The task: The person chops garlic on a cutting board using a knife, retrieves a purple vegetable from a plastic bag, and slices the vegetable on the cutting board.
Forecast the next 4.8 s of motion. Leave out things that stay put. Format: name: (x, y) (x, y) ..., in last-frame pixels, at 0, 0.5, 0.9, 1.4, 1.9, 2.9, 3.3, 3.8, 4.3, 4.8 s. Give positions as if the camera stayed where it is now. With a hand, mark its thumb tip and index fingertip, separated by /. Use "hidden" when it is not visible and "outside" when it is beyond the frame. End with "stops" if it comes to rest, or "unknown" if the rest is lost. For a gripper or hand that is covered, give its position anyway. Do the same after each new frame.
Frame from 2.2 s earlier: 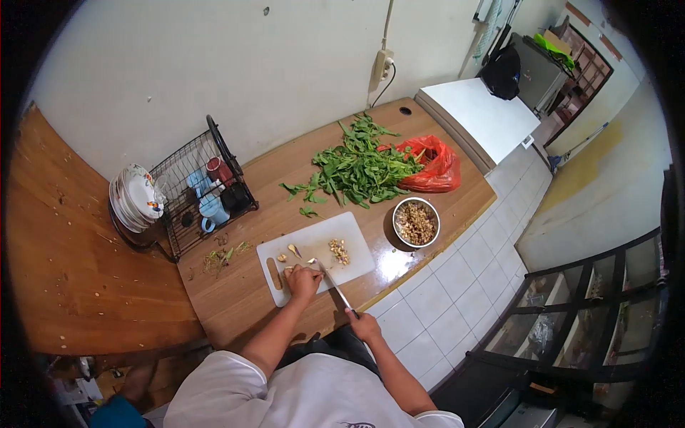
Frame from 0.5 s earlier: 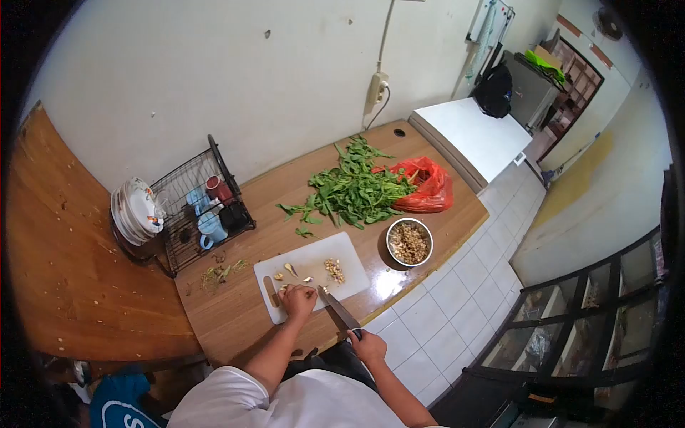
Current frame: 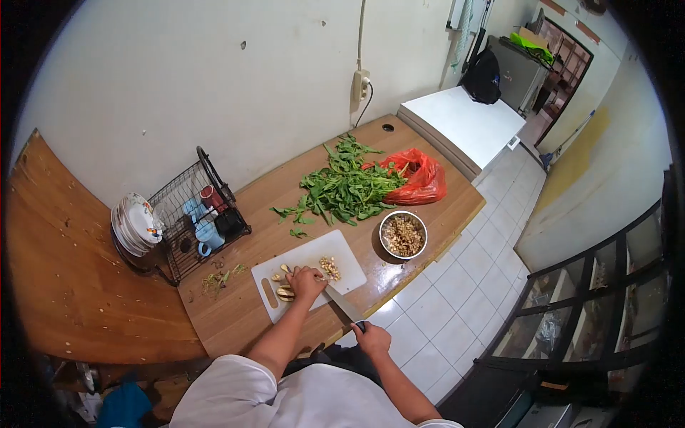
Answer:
kitchen knife: (346, 307) (375, 298) (383, 294) (383, 293) (375, 298) (336, 307) (332, 298) (334, 304) (328, 299) (342, 308)
left hand: (327, 282)/(321, 279) (327, 294)/(319, 289) (329, 275)/(325, 275) (339, 282)/(334, 278) (311, 280)/(306, 276) (317, 286)/(313, 284) stops
right hand: (352, 325)/(363, 330) (379, 320)/(384, 327) (389, 317)/(392, 323) (387, 315)/(390, 323) (377, 319)/(381, 330) (348, 319)/(352, 329) (345, 313)/(353, 321) (346, 317)/(351, 323) (339, 310)/(348, 320) (350, 320)/(356, 336)

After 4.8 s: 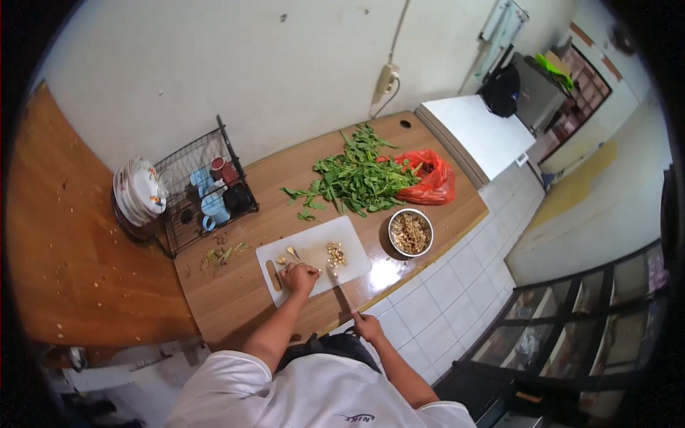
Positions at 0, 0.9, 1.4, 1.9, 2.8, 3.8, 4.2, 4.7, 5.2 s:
kitchen knife: (345, 297) (332, 294) (330, 296) (329, 286) (329, 285) (330, 286) (338, 294) (340, 283) (356, 287)
left hand: (318, 273)/(315, 272) (317, 274)/(316, 273) (316, 276)/(316, 274) (317, 276)/(316, 273) (316, 275)/(316, 275) (319, 274)/(317, 272) (316, 274)/(316, 273) (307, 279)/(305, 276) (339, 265)/(325, 241)
right hand: (352, 311)/(355, 326) (338, 310)/(343, 325) (340, 313)/(342, 324) (337, 305)/(346, 315) (337, 301)/(344, 312) (337, 301)/(344, 311) (348, 310)/(352, 325) (348, 301)/(354, 308) (364, 305)/(374, 310)

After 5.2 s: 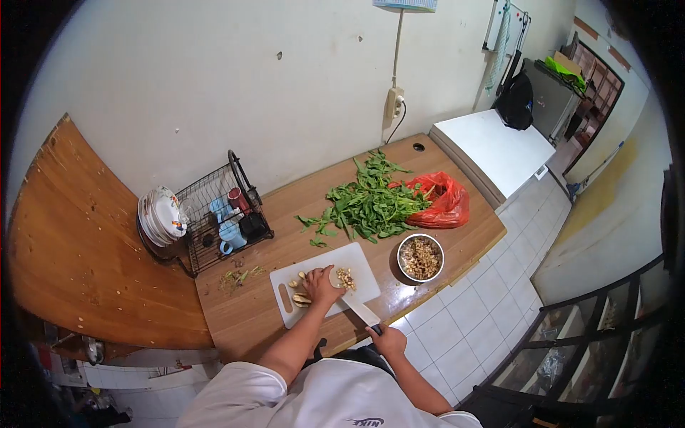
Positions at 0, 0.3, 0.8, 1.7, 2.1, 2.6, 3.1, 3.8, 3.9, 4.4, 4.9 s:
kitchen knife: (361, 311) (365, 310) (369, 317) (355, 306) (352, 312) (349, 318) stops
pale garlic clove: hidden hidden hidden (319, 302) (334, 295) (330, 299) stops
left hand: (346, 290)/(333, 267) (334, 286)/(324, 274) (341, 284)/(334, 272) (318, 307)/(322, 304) (333, 298)/(330, 297) (331, 302)/(327, 300) stops
right hand: (367, 330)/(379, 334) (373, 330)/(386, 332) (378, 335)/(389, 339) (365, 325)/(371, 332) (363, 328)/(367, 344) (359, 331)/(364, 349) (359, 331)/(362, 349) (355, 331)/(359, 343) stops

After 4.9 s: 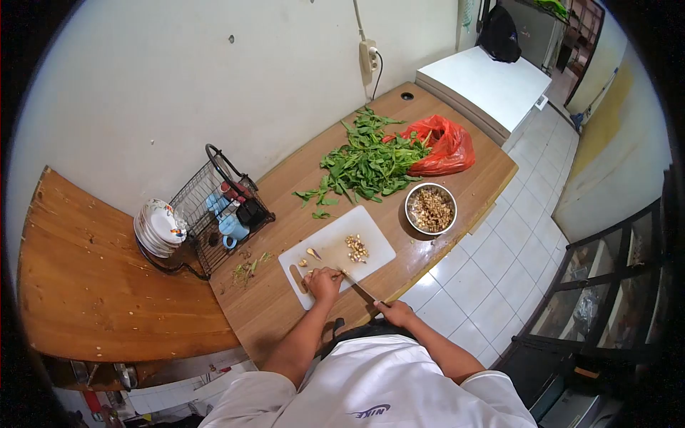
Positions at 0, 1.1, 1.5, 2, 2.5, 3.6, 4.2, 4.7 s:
right hand: (374, 303)/(382, 313) (372, 303)/(379, 310) (372, 301)/(378, 308) (369, 300)/(378, 310) (374, 303)/(381, 312) (369, 309)/(377, 318) (365, 311)/(375, 321) (366, 312)/(375, 328)

